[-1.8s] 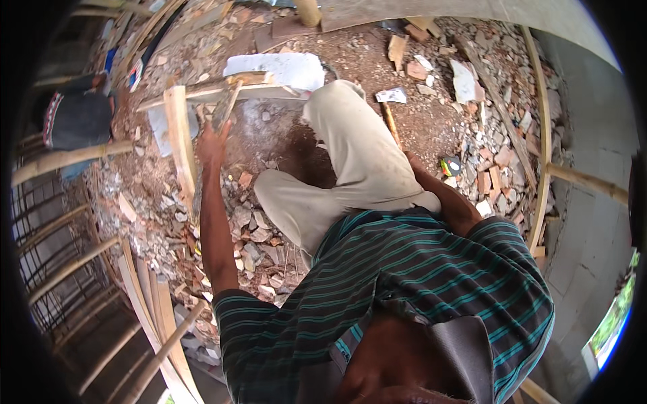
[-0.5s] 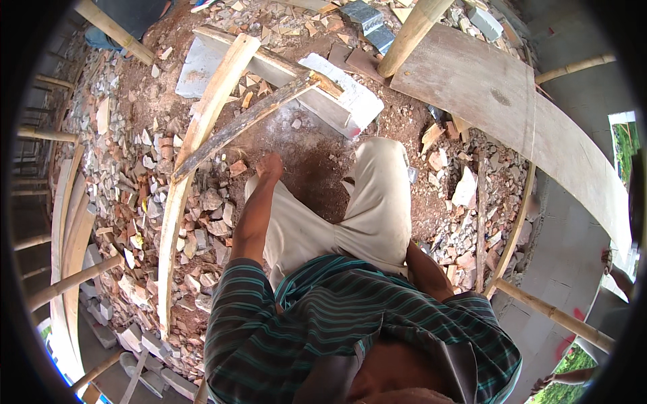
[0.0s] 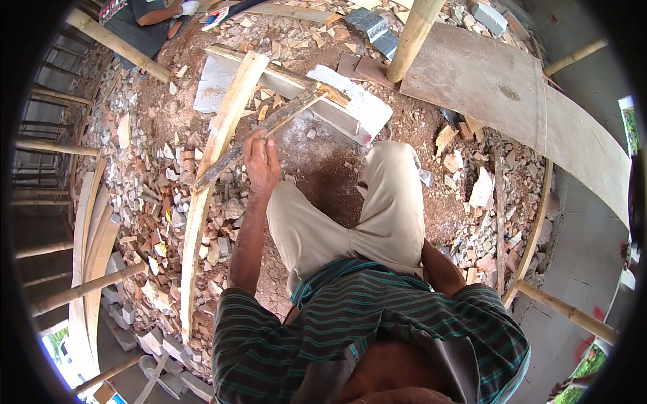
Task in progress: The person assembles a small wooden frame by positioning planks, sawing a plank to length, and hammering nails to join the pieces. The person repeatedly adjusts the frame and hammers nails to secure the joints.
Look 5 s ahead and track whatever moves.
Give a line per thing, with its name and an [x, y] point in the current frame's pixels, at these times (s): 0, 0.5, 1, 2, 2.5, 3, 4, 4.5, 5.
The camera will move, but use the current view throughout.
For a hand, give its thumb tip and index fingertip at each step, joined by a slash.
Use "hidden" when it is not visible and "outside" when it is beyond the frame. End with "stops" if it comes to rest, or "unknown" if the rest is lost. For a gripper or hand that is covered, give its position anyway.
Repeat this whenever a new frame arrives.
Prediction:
wooden frame of long plank, brace and plywood panel: [222, 131] [216, 145] [202, 164] [202, 164] [202, 164] [202, 164] [140, 145] [155, 50] [150, 33]
hatchet with wooden handle: [425, 179] [428, 180] [441, 158] [394, 137] [393, 141] [403, 108] [359, 58] [354, 50] [345, 48]
left hand: [268, 140]/[264, 140] [259, 114]/[251, 113] [292, 143]/[291, 139] [219, 172]/[229, 177] [237, 169]/[242, 170] [205, 228]/[206, 220] [87, 237]/[86, 224] unknown
right hand: [395, 216]/[392, 221] [408, 204]/[404, 208] [430, 182]/[432, 188] [390, 170]/[401, 171] [391, 165]/[399, 171] [391, 139]/[399, 136] [357, 82]/[366, 79] [350, 71]/[362, 73] [336, 67]/[348, 69]

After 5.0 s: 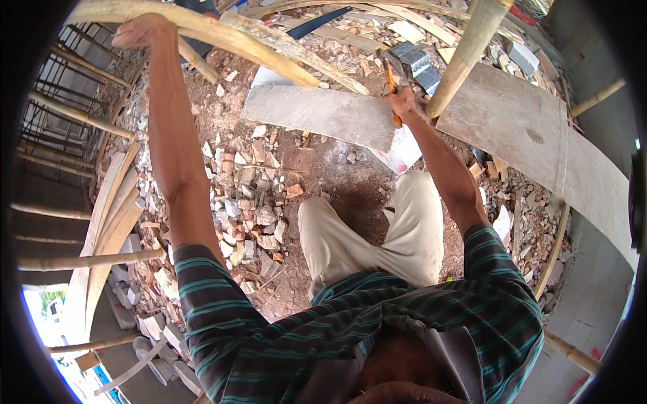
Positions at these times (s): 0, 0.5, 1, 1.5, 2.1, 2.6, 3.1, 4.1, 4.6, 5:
wooden frame of long plank, brace and plywood panel: [217, 35] [237, 26] [237, 34] [237, 3] outside outside outside [215, 115] [213, 100] [210, 107]
hatchet with wooden handle: [391, 81] [396, 79] [393, 84] [392, 104] [381, 108] [377, 110] [399, 115] [403, 109] [397, 105] [355, 118]
left hand: [119, 34]/[130, 29] [146, 15]/[153, 8] [166, 11]/[169, 12] [167, 16]/[184, 14] [192, 2]/[186, 8] [198, 14]/[190, 12] [203, 10]/[195, 7] [278, 93]/[282, 93] [361, 107]/[364, 109] [363, 110]/[366, 108]
right hand: [382, 98]/[392, 101] [383, 95]/[390, 102] [381, 101]/[387, 105] [382, 120]/[391, 120] [366, 120]/[377, 126] [362, 119]/[368, 126] [382, 117]/[387, 130] [386, 120]/[395, 126] [362, 119]/[376, 121] [321, 128]/[332, 133]

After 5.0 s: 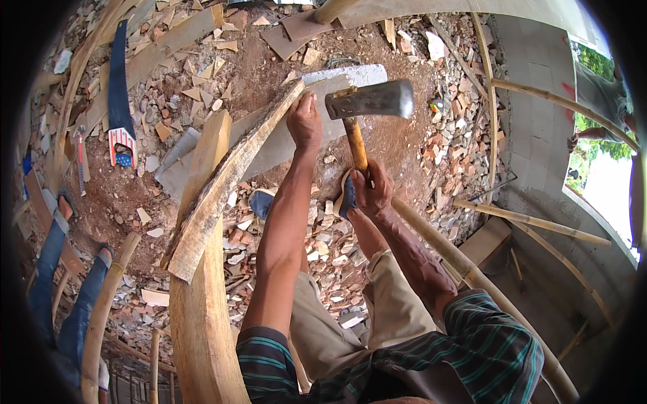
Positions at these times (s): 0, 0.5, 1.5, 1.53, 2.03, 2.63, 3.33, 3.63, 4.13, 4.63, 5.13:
wooden frame of long plank, brace and plywood panel: [197, 258] [202, 262] [200, 266] [200, 266] [199, 266] [200, 261] [185, 263] [183, 264] [186, 264] [184, 264] [188, 259]
hatchet with wooden handle: [354, 126] [332, 114] [327, 114] [332, 116] [414, 173] [348, 107] [322, 109] [330, 116] [348, 110] [392, 184] [323, 110]
right hand: [351, 166]/[359, 159] [342, 147]/[353, 145] [345, 152]/[348, 148] [345, 149]/[347, 144] [352, 152]/[359, 148] [353, 141]/[365, 142] [334, 148]/[345, 152] [336, 143]/[343, 147] [342, 146]/[350, 149] [339, 143]/[344, 148] [334, 147]/[345, 150]

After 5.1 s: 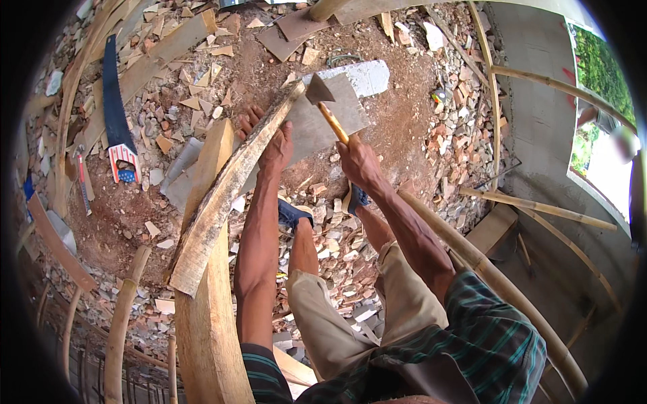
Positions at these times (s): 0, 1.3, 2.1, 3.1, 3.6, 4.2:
wooden frame of long plank, brace and plywood panel: [202, 271] outside hidden [142, 264] [307, 220] [280, 184]
hatchet with wooden handle: [327, 111] [337, 134] [444, 178] [471, 165] [482, 86] [402, 79]
left hand: [289, 122]/[255, 107] outside unknown
right hand: [340, 148]/[352, 151] [323, 154]/[335, 171] [430, 196]/[434, 195] [456, 179]/[463, 168] [473, 115]/[488, 116] [424, 101]/[435, 95]

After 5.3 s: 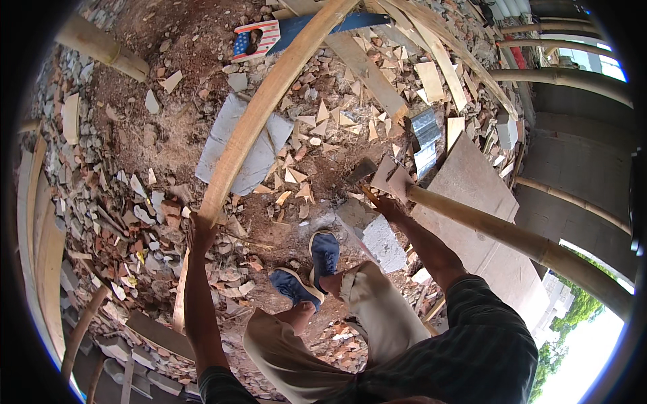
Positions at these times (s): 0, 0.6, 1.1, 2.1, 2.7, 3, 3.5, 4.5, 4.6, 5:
wooden frame of long plank, brace and plywood panel: [233, 162] [241, 133] [242, 137] [211, 202] [223, 163] [231, 143] [231, 154] [236, 148] stops
hand saw with flag-patterned handle: [293, 30] [293, 30] [294, 31] [328, 35] [309, 122] [321, 134] [321, 132] [353, 159] [300, 122] [336, 141]
left hand: [213, 226]/[196, 213] [243, 158]/[205, 135] [260, 141]/[229, 125] [263, 131]/[238, 128] [261, 117]/[237, 110] [266, 102]/[241, 97] [269, 107]/[244, 97] [258, 92]/[249, 94] stops
right hand: [373, 209]/[379, 203] [333, 105]/[334, 100] [235, 51]/[248, 31] [360, 101]/[373, 56] [354, 182]/[360, 155] [359, 176]/[358, 149] [355, 174]/[355, 148] [378, 188]/[378, 162] [347, 167]/[345, 141] [366, 176]/[365, 152]

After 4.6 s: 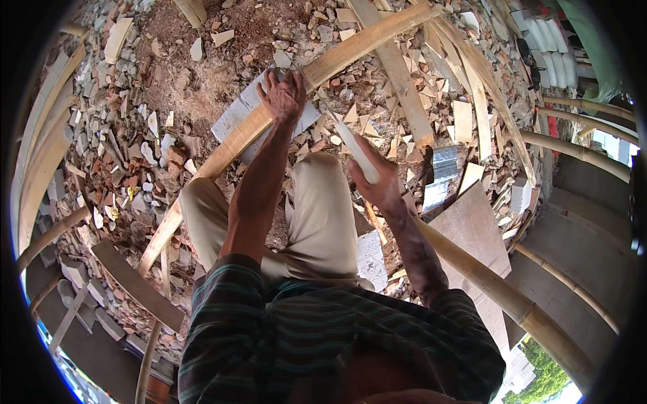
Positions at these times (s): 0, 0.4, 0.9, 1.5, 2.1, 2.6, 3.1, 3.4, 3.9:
wooden frame of long plank, brace and plywood panel: [258, 121] [258, 123] [253, 128] [241, 140] [246, 133] stops
hand saw with flag-patterned handle: [329, 113] [354, 144] [326, 98] [345, 117] [358, 143] [316, 86] [305, 74] [347, 124] [326, 96]
left hand: [299, 73]/[291, 72] [298, 74]/[292, 72] [295, 80]/[290, 78] [309, 102]/[285, 84] [302, 103]/[282, 83] [301, 102]/[281, 83] stops
right hand: [360, 166]/[366, 140] [375, 182]/[381, 159] [361, 157]/[364, 134] [370, 163]/[371, 145] [374, 180]/[378, 158] [353, 139]/[356, 115] [339, 129]/[343, 107] [371, 166]/[374, 143] [360, 148]/[364, 127]

